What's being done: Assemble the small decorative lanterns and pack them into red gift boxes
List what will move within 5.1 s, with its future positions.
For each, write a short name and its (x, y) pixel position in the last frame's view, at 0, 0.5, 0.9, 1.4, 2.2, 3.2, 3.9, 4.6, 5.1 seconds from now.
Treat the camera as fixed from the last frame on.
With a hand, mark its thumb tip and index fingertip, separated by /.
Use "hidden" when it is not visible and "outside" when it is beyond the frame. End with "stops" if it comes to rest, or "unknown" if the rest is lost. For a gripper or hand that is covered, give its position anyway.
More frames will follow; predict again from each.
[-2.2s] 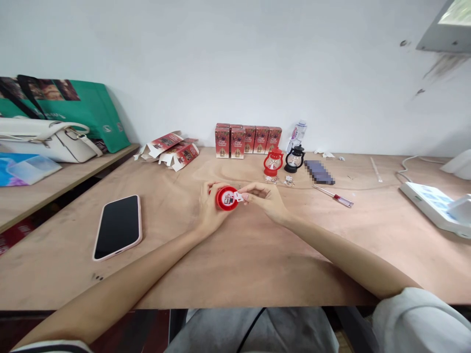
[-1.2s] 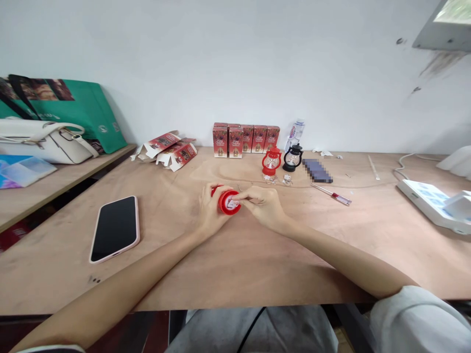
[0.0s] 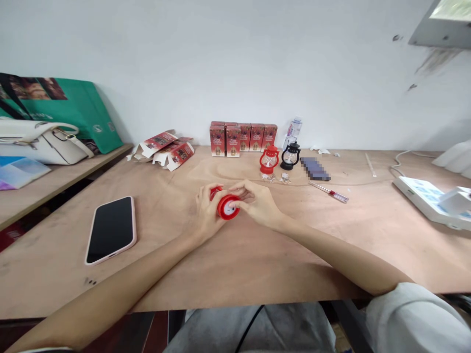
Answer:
right hand: (229, 203)/(230, 194) (232, 205)/(228, 194) (234, 206)/(227, 194) (235, 207)/(231, 208) (235, 206)/(234, 207) (251, 191)/(248, 193) (257, 190)/(251, 193) (255, 190)/(252, 192) (258, 194)/(258, 195)

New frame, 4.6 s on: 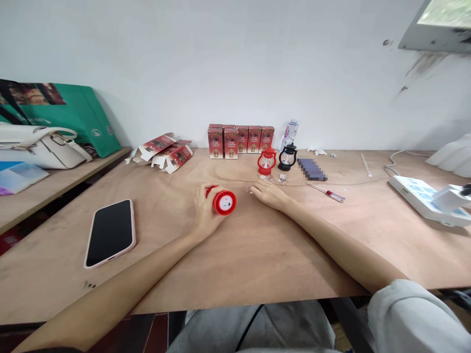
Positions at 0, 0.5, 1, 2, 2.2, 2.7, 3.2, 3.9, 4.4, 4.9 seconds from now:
right hand: (253, 191)/(251, 193) (256, 195)/(256, 196) (251, 192)/(254, 194) (231, 206)/(230, 209) (231, 207)/(230, 210) (230, 207)/(232, 211) (230, 208)/(230, 213) (233, 209)/(231, 212) (230, 206)/(233, 209) (230, 209)/(240, 198)

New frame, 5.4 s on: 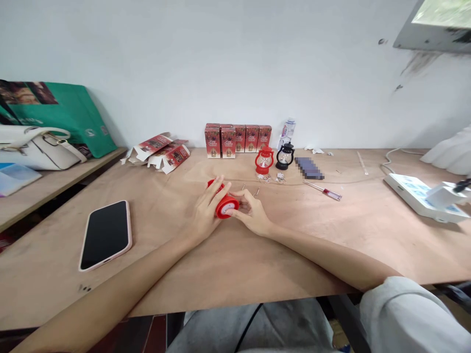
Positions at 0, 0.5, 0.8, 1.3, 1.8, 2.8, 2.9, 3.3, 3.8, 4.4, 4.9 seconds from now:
red mini lantern: (225, 203) (221, 190) (217, 185) (215, 187) (212, 187) (221, 197) stops
thin wire lantern handle: hidden (248, 191) (249, 190) (251, 188) (255, 187) (243, 195) (244, 195) (244, 195) (244, 194) (243, 197) (242, 200)
left hand: (230, 207)/(230, 184) (234, 206)/(221, 184) (225, 197)/(215, 188) (209, 187)/(206, 193) (202, 184)/(202, 193) (208, 185)/(202, 201) (207, 186)/(202, 201) (209, 186)/(205, 201) stops
right hand: (225, 214)/(230, 199) (230, 214)/(228, 207) (243, 198)/(240, 197) (255, 194)/(250, 193) (253, 179)/(248, 183) (245, 190)/(249, 203) (246, 190)/(249, 202) (246, 189)/(249, 202) (247, 190)/(247, 201) (245, 192)/(245, 201) (243, 196)/(243, 201)

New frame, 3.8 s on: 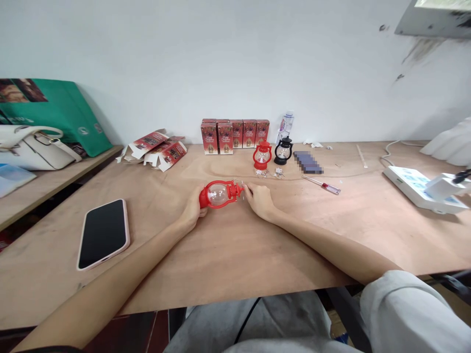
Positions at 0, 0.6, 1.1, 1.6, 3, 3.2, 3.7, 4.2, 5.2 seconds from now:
red mini lantern: (219, 194) (218, 196) (218, 197) (218, 199) (215, 196) (215, 195) (218, 195) (218, 185) (251, 179)
thin wire lantern handle: (241, 190) (240, 194) (240, 196) (239, 197) (240, 193) (240, 193) (244, 193) (232, 183) hidden
left hand: (205, 183)/(202, 198) (203, 185)/(202, 199) (204, 186)/(203, 196) (204, 191)/(203, 196) (200, 187)/(204, 196) (200, 187)/(204, 195) (203, 187)/(204, 195) (210, 185)/(206, 190) (183, 163)/(178, 157)
right hand: (245, 186)/(245, 197) (242, 188)/(243, 198) (240, 192)/(241, 198) (241, 196)/(239, 200) (236, 184)/(236, 191) (237, 184)/(238, 187) (238, 181)/(247, 191) (235, 182)/(234, 189) (243, 180)/(253, 172)

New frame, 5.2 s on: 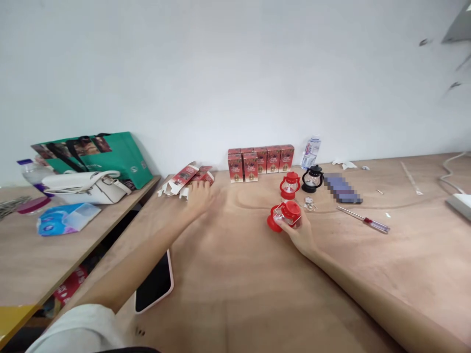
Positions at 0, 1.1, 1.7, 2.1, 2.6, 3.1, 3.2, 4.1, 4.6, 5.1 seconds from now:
red gift box: (183, 177) (188, 178) (232, 208) (254, 222) (269, 205) (279, 207) (279, 205) (271, 201) (267, 202) (269, 205)
left hand: (215, 195)/(209, 189) (202, 194)/(203, 180) (217, 188)/(219, 188) (233, 206)/(244, 185) (264, 214)/(261, 189) (280, 213)/(273, 206) (278, 209)/(274, 201) (260, 195)/(265, 184) (259, 201)/(266, 172) (262, 202)/(272, 191)
right hand: (277, 218)/(284, 206) (282, 247)/(281, 255) (255, 228)/(254, 206) (266, 217)/(270, 211) (273, 200)/(273, 191) (281, 203)/(288, 194) (283, 207)/(286, 190) (285, 213)/(280, 189) (284, 217)/(279, 190) (272, 208)/(283, 195)

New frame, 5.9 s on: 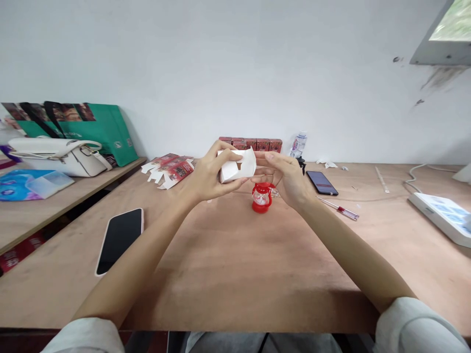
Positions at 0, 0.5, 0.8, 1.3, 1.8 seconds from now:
red gift box: (237, 168) (241, 172) (239, 174) (239, 177) (237, 180)
left hand: (244, 181)/(242, 162) (246, 180)/(244, 165) (241, 177)/(242, 172) (236, 175)/(244, 165) (238, 180)/(248, 169)
right hand: (263, 155)/(252, 158) (256, 166)/(255, 157) (252, 169)/(254, 165) (245, 180)/(255, 172) (243, 180)/(251, 175)

